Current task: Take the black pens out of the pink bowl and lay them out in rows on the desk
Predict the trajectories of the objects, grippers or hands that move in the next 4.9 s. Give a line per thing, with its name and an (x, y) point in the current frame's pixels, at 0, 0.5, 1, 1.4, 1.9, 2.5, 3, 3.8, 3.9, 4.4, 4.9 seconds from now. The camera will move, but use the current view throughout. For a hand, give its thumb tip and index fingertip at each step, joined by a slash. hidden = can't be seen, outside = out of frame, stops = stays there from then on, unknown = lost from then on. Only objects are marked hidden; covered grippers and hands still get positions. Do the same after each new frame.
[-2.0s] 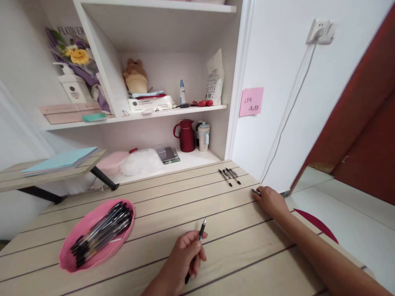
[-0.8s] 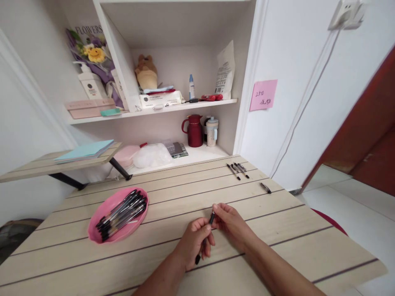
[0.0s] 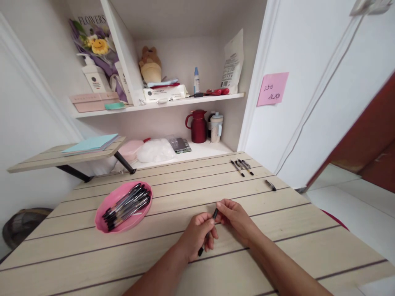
black pen with clear barrel: (209, 231) (209, 231) (209, 230) (213, 223) (236, 217) (262, 188) (263, 191) stops
left hand: (215, 219)/(218, 224) (216, 219)/(218, 225) (215, 220)/(220, 224) (214, 211)/(215, 207) (235, 207)/(233, 204) (241, 220)/(241, 214) (241, 218)/(241, 214) stops
right hand: (218, 203)/(220, 212) (219, 205)/(220, 212) (225, 199)/(222, 198) (218, 217)/(224, 220) (238, 222)/(243, 224) (269, 194)/(268, 195) (273, 181)/(271, 183) (269, 181)/(267, 183) (270, 183)/(269, 186) (280, 183)/(283, 185) (274, 183)/(273, 186)

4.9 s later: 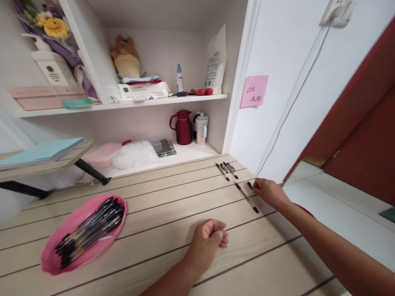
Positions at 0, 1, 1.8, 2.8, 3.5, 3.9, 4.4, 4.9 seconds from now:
left hand: (225, 233)/(225, 228) (225, 234)/(226, 229) (223, 234)/(225, 229) (223, 234)/(225, 228) (216, 227)/(218, 221) (109, 216)/(118, 208) (88, 227)/(95, 221) (80, 231)/(85, 230)
right hand: (257, 188)/(257, 190) (261, 194)/(261, 188) (262, 196)/(264, 199) (261, 204)/(267, 211) (256, 219)/(264, 228) (257, 246)/(264, 258) (255, 249)/(263, 259) unknown

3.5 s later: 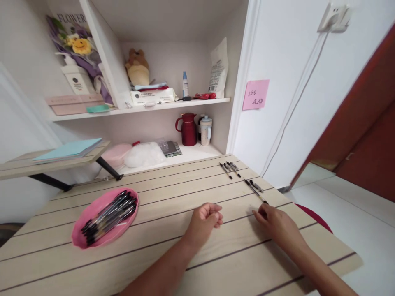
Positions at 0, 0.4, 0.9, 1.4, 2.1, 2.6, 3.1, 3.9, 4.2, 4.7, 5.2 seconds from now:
black pen with clear barrel: hidden hidden hidden hidden (196, 217) (199, 225) (201, 225) (203, 225) stops
black and clear pen cap: hidden hidden hidden hidden (199, 204) (212, 192) (247, 184) (242, 188) stops
left hand: (218, 215)/(220, 210) (126, 204)/(132, 198) (109, 212)/(113, 209) (103, 216)/(105, 215) (201, 221)/(200, 215) (204, 228)/(203, 213) (204, 228)/(205, 215) (205, 229)/(206, 217) (207, 231)/(208, 219) stops
right hand: (256, 212)/(263, 220) (256, 235)/(263, 246) (254, 237)/(262, 247) unknown

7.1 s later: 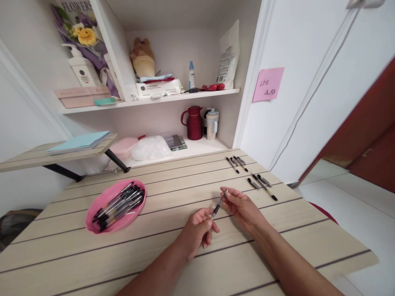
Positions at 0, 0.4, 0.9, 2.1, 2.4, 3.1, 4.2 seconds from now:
black pen with clear barrel: (212, 218) (209, 222) (210, 223) (208, 219) (209, 220) (220, 203) (257, 190)
left hand: (214, 221)/(215, 214) (214, 221)/(214, 215) (212, 219)/(214, 217) (211, 219)/(212, 214) (212, 220)/(212, 215) (209, 214)/(206, 200) (213, 220)/(215, 213)
right hand: (227, 194)/(223, 190) (220, 203)/(218, 200) (227, 191)/(225, 186) (261, 191)/(262, 191) (260, 194)/(260, 195) (231, 218)/(230, 222) (262, 198)/(265, 205)

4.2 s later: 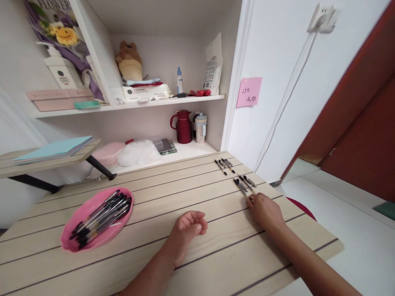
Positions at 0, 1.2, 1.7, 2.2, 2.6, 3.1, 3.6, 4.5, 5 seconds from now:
black pen with clear barrel: (243, 192) (243, 189) (231, 197) stops
black pen with clear barrel: hidden hidden hidden hidden (179, 227) (187, 229) stops
black and clear pen cap: hidden hidden hidden hidden (178, 202) (187, 205) (203, 191) (230, 187) (230, 187)
left hand: (202, 226)/(204, 217) (200, 226)/(203, 217) (140, 202)/(143, 191) (103, 209)/(108, 208) (181, 205)/(184, 206) (192, 215)/(194, 215) (191, 217)/(196, 212) stops
right hand: (248, 199)/(251, 206) (249, 200)/(252, 202) (213, 228)/(214, 235) (211, 231)/(213, 235) (185, 196)/(178, 203) (191, 192)/(186, 199) (204, 185)/(201, 187) (234, 192)/(236, 193) (233, 192)/(235, 193)

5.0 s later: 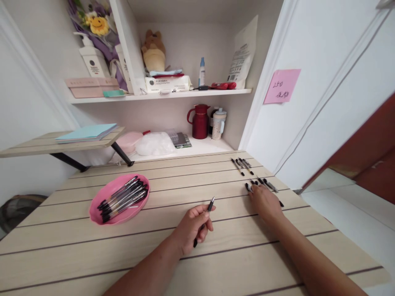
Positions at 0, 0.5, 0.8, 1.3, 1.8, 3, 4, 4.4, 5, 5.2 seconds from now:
black pen with clear barrel: (204, 222) (205, 222) (204, 223) (202, 224) (202, 223) (202, 224) (203, 222) (203, 219) (231, 202) (252, 202)
left hand: (210, 212)/(214, 209) (211, 214)/(214, 211) (210, 215)/(213, 211) (209, 212)/(210, 211) (209, 211)/(210, 211) (209, 212)/(210, 211) (210, 213)/(212, 211) (206, 209)/(206, 206) (200, 204)/(204, 196) (202, 206)/(207, 199)
right hand: (250, 193)/(252, 195) (220, 196)/(224, 205) (211, 197)/(214, 204) (210, 199)/(210, 205) (213, 197)/(208, 201) (220, 190)/(217, 189) (257, 200)/(262, 207) (224, 229)/(228, 240) (240, 220)/(239, 224) (261, 214)/(264, 221)

